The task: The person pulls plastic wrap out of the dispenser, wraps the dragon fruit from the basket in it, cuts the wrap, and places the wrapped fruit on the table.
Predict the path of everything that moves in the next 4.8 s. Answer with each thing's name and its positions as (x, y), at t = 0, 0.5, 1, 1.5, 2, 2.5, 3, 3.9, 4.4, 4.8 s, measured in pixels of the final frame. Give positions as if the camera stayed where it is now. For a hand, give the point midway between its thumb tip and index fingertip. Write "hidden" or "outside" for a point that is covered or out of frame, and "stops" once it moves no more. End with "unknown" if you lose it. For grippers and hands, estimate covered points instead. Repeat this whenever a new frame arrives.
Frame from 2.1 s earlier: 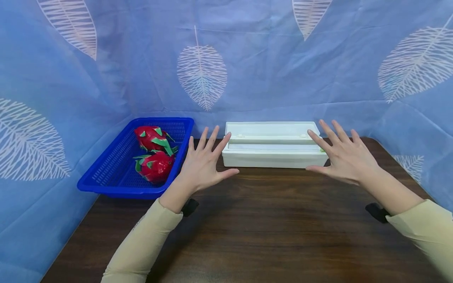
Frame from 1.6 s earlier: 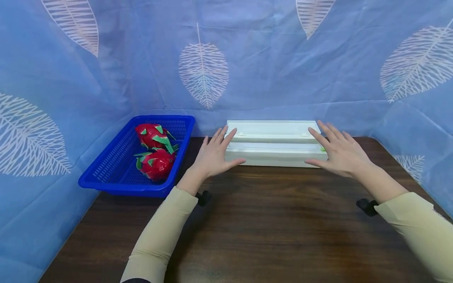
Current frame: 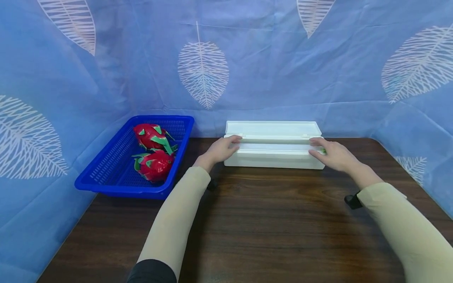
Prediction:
clear plastic wrap: hidden (275, 145) (276, 144) (276, 142) (277, 138) (278, 133) (279, 127) (281, 115) (283, 109) (285, 104)
left hand: (246, 142) (248, 143) (248, 140) (247, 134) (246, 127) (248, 118) (248, 108) (249, 85) (250, 74) (251, 65)
right hand: (315, 145) (314, 144) (315, 141) (317, 133) (320, 125) (325, 116) (328, 104) (340, 80) (348, 68) (357, 58)

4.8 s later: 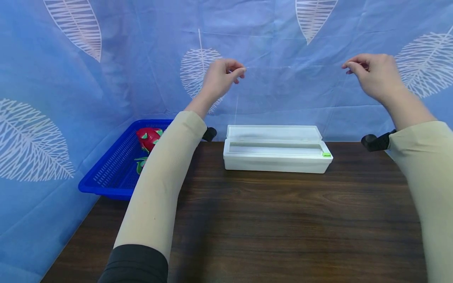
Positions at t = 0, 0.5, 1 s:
clear plastic wrap: (285, 108) (286, 103) (288, 97)
left hand: (251, 71) (252, 60) (251, 47)
right hand: (354, 64) (359, 54) (366, 39)

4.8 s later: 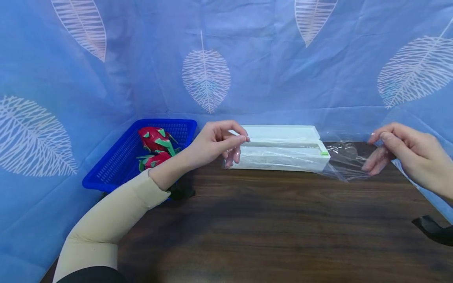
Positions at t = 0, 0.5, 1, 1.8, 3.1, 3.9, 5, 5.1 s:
clear plastic wrap: (297, 156) (291, 190) (284, 203) (281, 214) stops
left hand: (251, 141) (255, 191) (255, 224) (249, 263) (249, 215) (245, 214) (185, 140) (180, 137)
right hand: (379, 142) (366, 182) (351, 212) (351, 257) (321, 221) (328, 222) stops

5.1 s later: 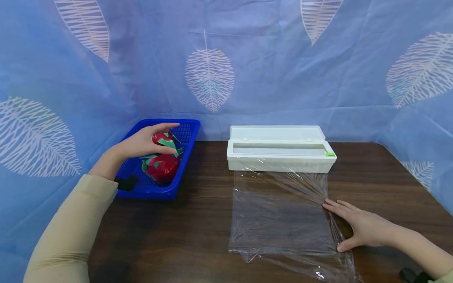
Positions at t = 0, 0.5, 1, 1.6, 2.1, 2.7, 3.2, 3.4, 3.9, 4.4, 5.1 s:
red dragon fruit: (162, 167) (162, 167) (162, 167) (163, 164) (163, 163) (163, 161) (161, 141) (162, 133) (196, 125) (230, 136) (272, 165)
left hand: (183, 137) (165, 140) (170, 158) (176, 160) (177, 159) (177, 159) (173, 137) (174, 129) (206, 122) (240, 135) (280, 164)

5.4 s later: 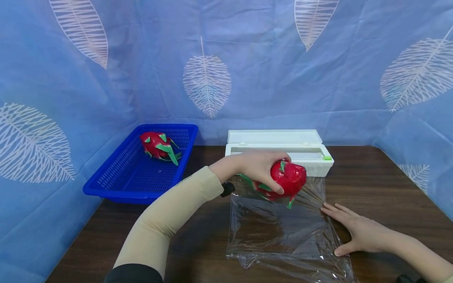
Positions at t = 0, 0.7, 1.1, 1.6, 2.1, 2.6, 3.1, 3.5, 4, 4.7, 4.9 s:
clear plastic wrap: (281, 222) (281, 222) (281, 222) (281, 222) (281, 222) (281, 222) (281, 222) (283, 222) (283, 219) (286, 201) (285, 197)
red dragon fruit: (282, 179) (286, 193) (286, 201) stops
left hand: (291, 179) (298, 193) (299, 198) (300, 197) (298, 193) (259, 214) (248, 266) (248, 260) (244, 251) (244, 206) (243, 198)
right hand: (331, 228) (331, 229) (331, 228) (331, 228) (340, 222) (352, 261) outside (355, 282) (366, 265) (367, 214) (362, 205)

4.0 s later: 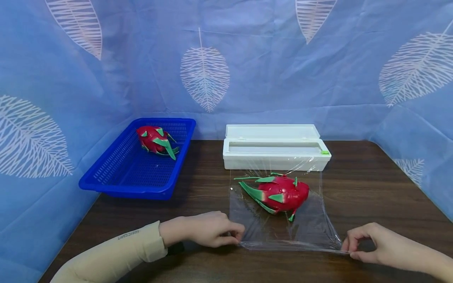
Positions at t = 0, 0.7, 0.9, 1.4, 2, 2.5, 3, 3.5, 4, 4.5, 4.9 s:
clear plastic wrap: (280, 212) (283, 196) (283, 192) (279, 190) (276, 191) stops
left hand: (242, 244) (242, 201) (241, 192) (249, 174) (261, 172) (269, 176) (269, 168) (282, 184) (279, 178) stops
right hand: (360, 256) (362, 208) (358, 200) (333, 180) (308, 177) (304, 181) (308, 176) (307, 184) (307, 179) (303, 175) (301, 178)

